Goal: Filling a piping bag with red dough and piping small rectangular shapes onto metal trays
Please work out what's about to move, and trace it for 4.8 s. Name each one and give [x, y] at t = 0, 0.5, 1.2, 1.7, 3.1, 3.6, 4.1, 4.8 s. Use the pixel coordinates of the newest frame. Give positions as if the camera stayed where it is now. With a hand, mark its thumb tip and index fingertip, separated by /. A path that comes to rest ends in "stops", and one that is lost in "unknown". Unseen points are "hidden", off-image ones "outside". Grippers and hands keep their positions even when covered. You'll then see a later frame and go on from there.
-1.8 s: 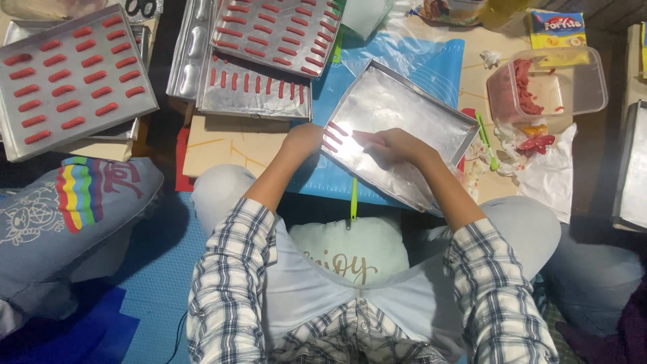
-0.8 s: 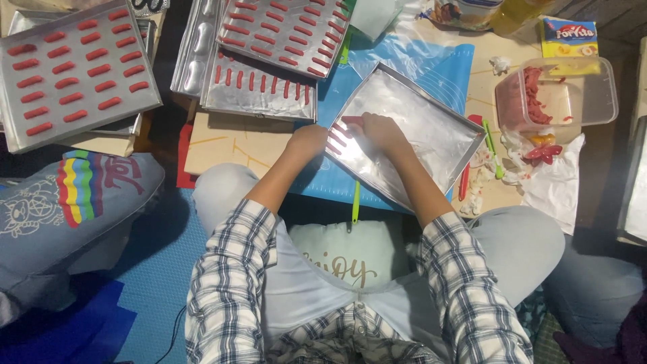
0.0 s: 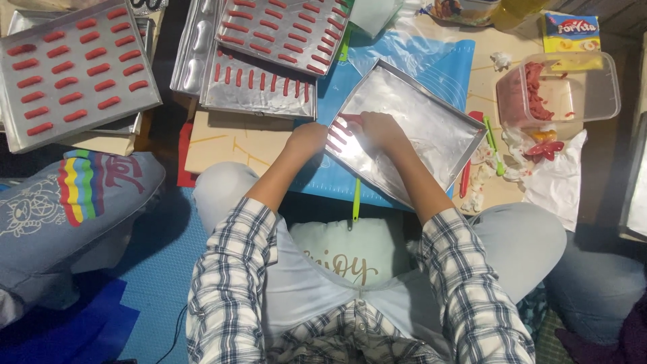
clear piping bag of red dough: [369, 126] [369, 127] [371, 128] [373, 129] [378, 132] [380, 134] stops
right hand: [355, 126]/[359, 129] [357, 130]/[359, 129] [351, 126]/[360, 130] [356, 129]/[357, 131] [366, 133]/[361, 134] [364, 132]/[366, 138] [368, 136]/[367, 139] [365, 138]/[367, 140]

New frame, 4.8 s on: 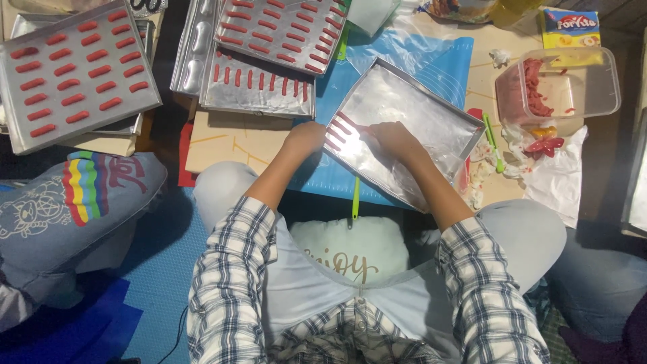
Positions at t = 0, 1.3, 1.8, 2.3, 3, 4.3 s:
clear piping bag of red dough: [383, 135] [371, 116] [370, 116] [370, 117] [372, 118] [379, 121]
right hand: [364, 136]/[366, 139] [345, 105]/[356, 115] [345, 105]/[358, 115] [347, 106]/[359, 117] [352, 109]/[361, 118] [359, 112]/[363, 119]

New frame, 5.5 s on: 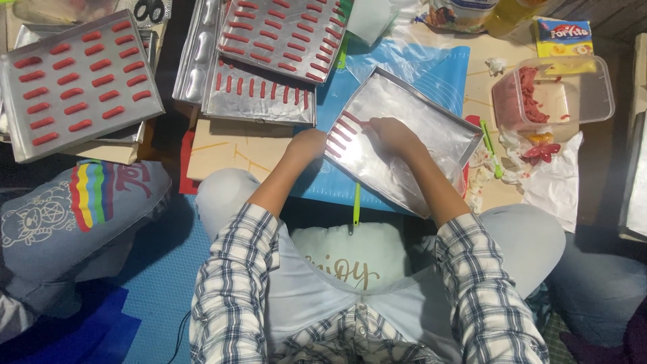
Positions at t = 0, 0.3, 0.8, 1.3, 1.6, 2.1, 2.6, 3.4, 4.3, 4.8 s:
clear piping bag of red dough: [384, 132] [386, 133] [396, 127] [377, 117] [375, 118] [374, 118] [375, 119] [381, 121] [387, 124] [388, 125]
right hand: [364, 125]/[369, 133] [364, 125]/[368, 133] [376, 119]/[377, 127] [356, 111]/[363, 114] [354, 115]/[363, 118] [357, 119]/[362, 119] [353, 114]/[364, 120] [359, 113]/[366, 119] [367, 115]/[369, 123] [370, 119]/[368, 122]

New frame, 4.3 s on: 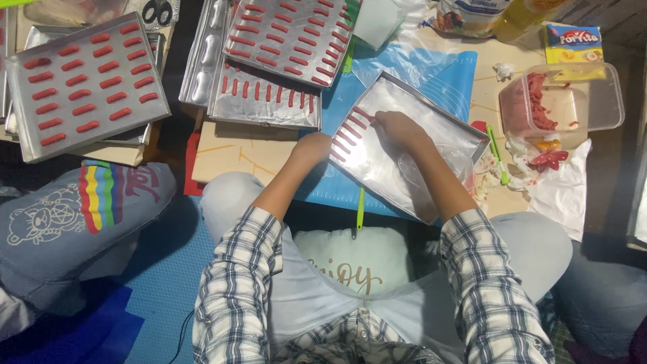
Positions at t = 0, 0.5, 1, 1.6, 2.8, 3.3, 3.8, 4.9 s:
clear piping bag of red dough: [392, 129] [394, 130] [401, 137] [411, 180] [402, 174] [412, 173] [409, 177] [424, 147]
left hand: [328, 152]/[328, 156] [328, 155]/[329, 157] [327, 155]/[326, 156] [417, 201]/[412, 171] [405, 180]/[414, 179] [406, 197]/[406, 187] [409, 207]/[414, 190] [373, 209]/[382, 191]
right hand: [373, 120]/[374, 128] [376, 124]/[373, 126] [379, 124]/[383, 135] [434, 146]/[413, 158] [392, 161]/[379, 176] [410, 167]/[411, 168] [401, 171]/[402, 169] [409, 116]/[402, 133]

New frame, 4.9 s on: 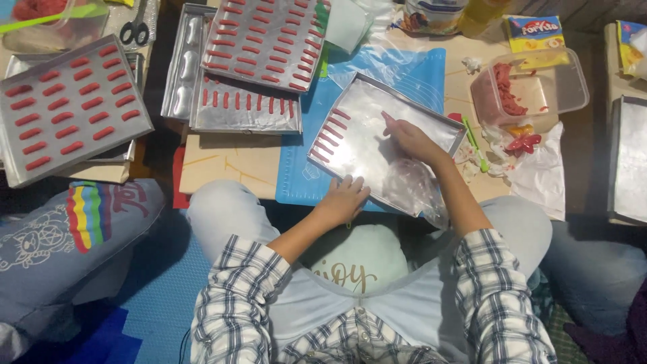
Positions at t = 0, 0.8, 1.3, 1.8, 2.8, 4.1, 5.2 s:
clear piping bag of red dough: [401, 145] [369, 119] [367, 120] [368, 120] [370, 121] [375, 123] [379, 122]
left hand: [360, 209]/[367, 191] [342, 218]/[365, 193] [341, 219]/[366, 192] [344, 219]/[366, 192] [348, 218]/[367, 192] [342, 218]/[367, 191] [342, 217]/[367, 191]
right hand: [383, 116]/[380, 133] [338, 110]/[357, 112] [342, 111]/[359, 112] [344, 110]/[359, 113] [347, 113]/[361, 115] [357, 114]/[366, 117] [359, 115]/[368, 119]

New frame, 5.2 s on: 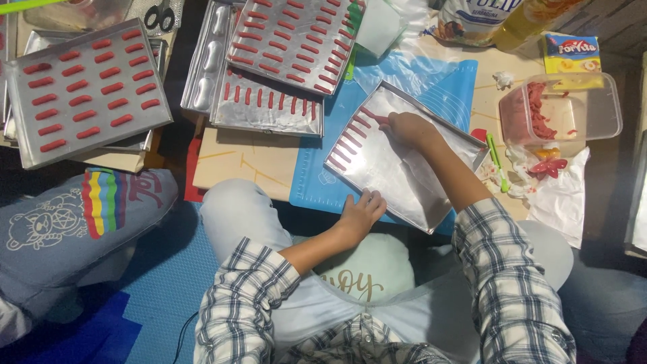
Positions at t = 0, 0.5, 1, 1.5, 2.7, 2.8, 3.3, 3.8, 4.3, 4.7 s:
clear piping bag of red dough: [401, 133] [403, 133] [404, 121] [396, 120] [398, 122] [399, 122] [402, 124] [405, 125] [407, 126] [415, 120]
right hand: [381, 125]/[390, 129] [384, 126]/[392, 129] [378, 108]/[393, 111] [370, 112]/[387, 112] [379, 112]/[388, 116] [379, 112]/[389, 115] [387, 115]/[390, 118] [394, 118]/[391, 120] [390, 118]/[394, 122] [394, 109]/[403, 112]

